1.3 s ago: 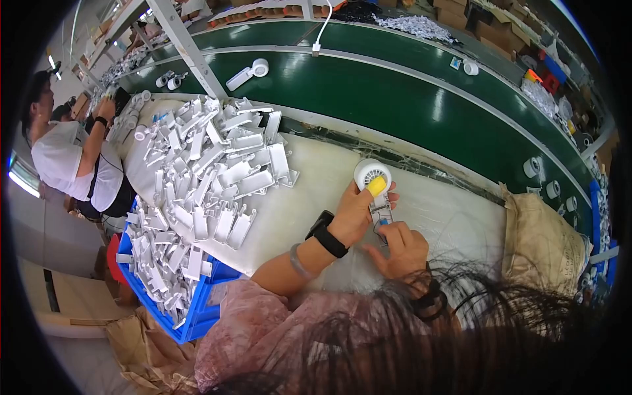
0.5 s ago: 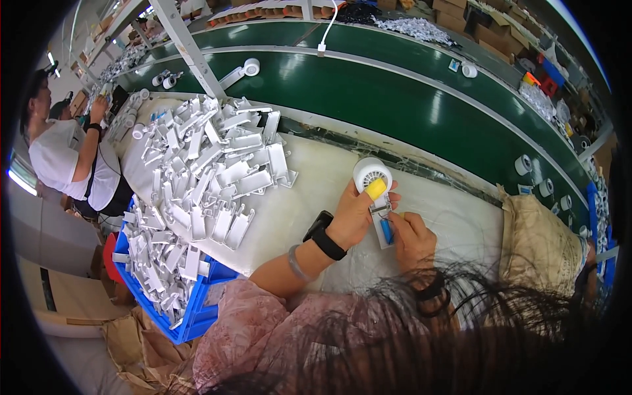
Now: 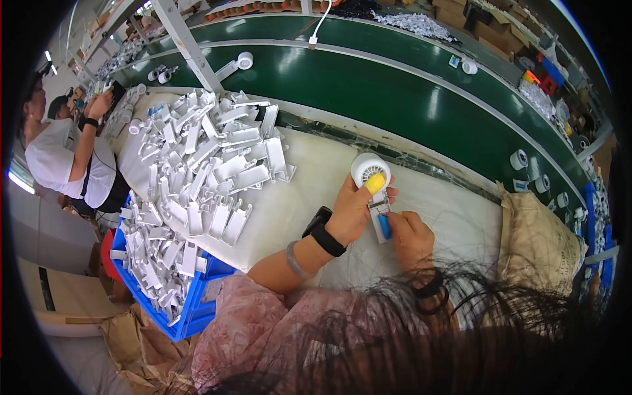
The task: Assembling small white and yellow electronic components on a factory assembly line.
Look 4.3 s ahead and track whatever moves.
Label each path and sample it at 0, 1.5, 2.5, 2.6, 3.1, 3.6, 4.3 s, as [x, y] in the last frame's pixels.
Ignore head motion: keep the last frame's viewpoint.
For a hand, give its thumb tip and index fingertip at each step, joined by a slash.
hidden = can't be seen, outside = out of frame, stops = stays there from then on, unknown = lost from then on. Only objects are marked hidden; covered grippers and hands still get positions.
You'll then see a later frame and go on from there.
white handheld fan with blue battery: [375, 191] [375, 195] [377, 190] [375, 188] [378, 186] [392, 214] [369, 188]
white plastic handle cover: [275, 155] [275, 155] [275, 155] [275, 155] [275, 155] [278, 156] [350, 153]
left hand: [376, 179]/[376, 168] [378, 184]/[380, 174] [378, 182]/[381, 172] [377, 180]/[380, 169] [376, 177]/[378, 165] [389, 186]/[396, 170] [368, 161]/[369, 152]
right hand: [394, 224]/[392, 215] [393, 224]/[395, 222] [387, 233]/[392, 200] [385, 237]/[390, 201] [404, 229]/[406, 195] [297, 162]/[284, 160] [359, 166]/[353, 133]

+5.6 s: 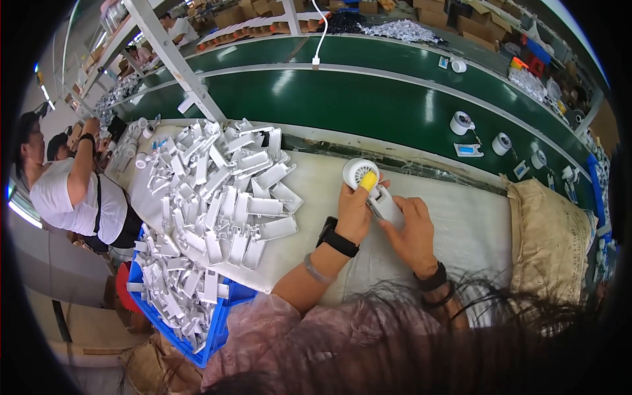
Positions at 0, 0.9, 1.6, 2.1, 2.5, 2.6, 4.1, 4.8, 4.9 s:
white handheld fan with blue battery: [371, 189] [374, 183] [366, 180] [365, 181] [365, 183] [366, 183] [325, 97] stops
white plastic handle cover: [386, 206] [392, 206] [383, 203] [382, 203] [379, 208] [380, 208] [312, 108] stops
white fan head wired to open handle: [463, 130] [463, 130] [463, 130] [463, 130] [463, 130] [463, 130] [463, 130] [474, 150] [500, 177]
left hand: [368, 177]/[368, 168] [375, 183]/[369, 159] [369, 182]/[366, 158] [369, 182]/[363, 158] [370, 184]/[363, 160] [370, 185]/[364, 161] [379, 106]/[384, 95] [421, 165]/[423, 152] [424, 189]/[429, 175]
right hand: [386, 223]/[397, 200] [395, 222]/[391, 218] [382, 230]/[403, 203] [386, 227]/[400, 202] [391, 221]/[387, 212] [392, 221]/[387, 214] [394, 220]/[389, 219] [426, 196]/[430, 184] [425, 197]/[432, 182]

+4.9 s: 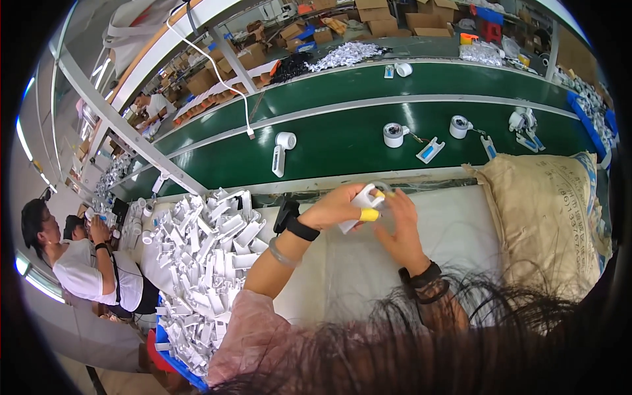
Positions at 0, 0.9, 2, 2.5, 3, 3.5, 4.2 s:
white fan head wired to open handle: [365, 203] [334, 231] [344, 229] [328, 224] [318, 225] stops
left hand: [374, 214]/[379, 198] [365, 236]/[367, 214] [372, 242]/[375, 222] [368, 230]/[372, 225] [370, 236]/[376, 224] [369, 245]/[377, 227] [369, 244]/[378, 224]
right hand: [382, 220]/[384, 204] [379, 259]/[376, 251] [387, 249]/[386, 238] [391, 226]/[392, 220] [385, 238]/[382, 233] stops

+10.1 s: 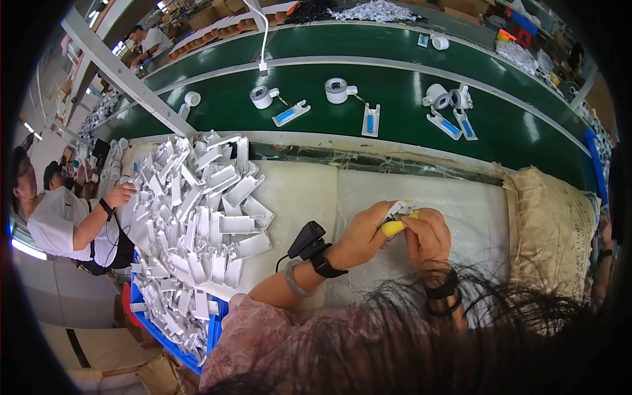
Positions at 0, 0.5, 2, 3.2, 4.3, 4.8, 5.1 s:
white fan head wired to open handle: [399, 213] [397, 214] [440, 103] stops
white fan head wired to open handle: [275, 105] [275, 105] [272, 107] [394, 203] [400, 212] stops
left hand: [394, 223]/[403, 209] [384, 223]/[396, 204] [279, 113]/[281, 105] [391, 206]/[395, 189] [398, 221]/[403, 197] [395, 223]/[402, 198] [402, 221]/[403, 195]
right hand: [406, 227]/[406, 219] [403, 222]/[402, 216] [396, 192]/[391, 170] [402, 227]/[402, 225] [414, 214]/[416, 211] stops

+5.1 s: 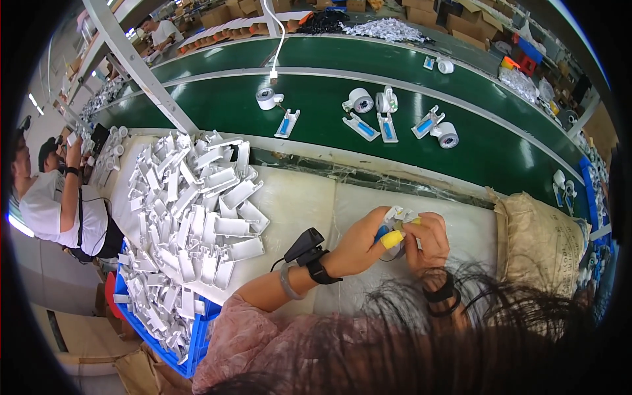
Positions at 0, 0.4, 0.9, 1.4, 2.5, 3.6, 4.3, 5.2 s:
white fan head wired to open handle: [392, 229] [389, 232] [386, 231] [460, 162] [468, 145] stops
white fan head wired to open handle: [276, 110] [276, 110] [276, 110] [257, 108] [352, 249] [372, 217] [375, 217] [382, 211]
left hand: [394, 237]/[396, 213] [387, 232]/[391, 214] [385, 229]/[388, 217] [269, 121]/[258, 120] [332, 251]/[351, 238] [378, 219]/[383, 199] [381, 232]/[386, 201] [384, 226]/[391, 201]
right hand: [405, 232]/[407, 226] [404, 235]/[402, 228] [396, 231]/[398, 228] [475, 161]/[477, 160] [380, 243]/[373, 238] [398, 219]/[402, 218] [398, 223]/[398, 222] [396, 224]/[395, 222]

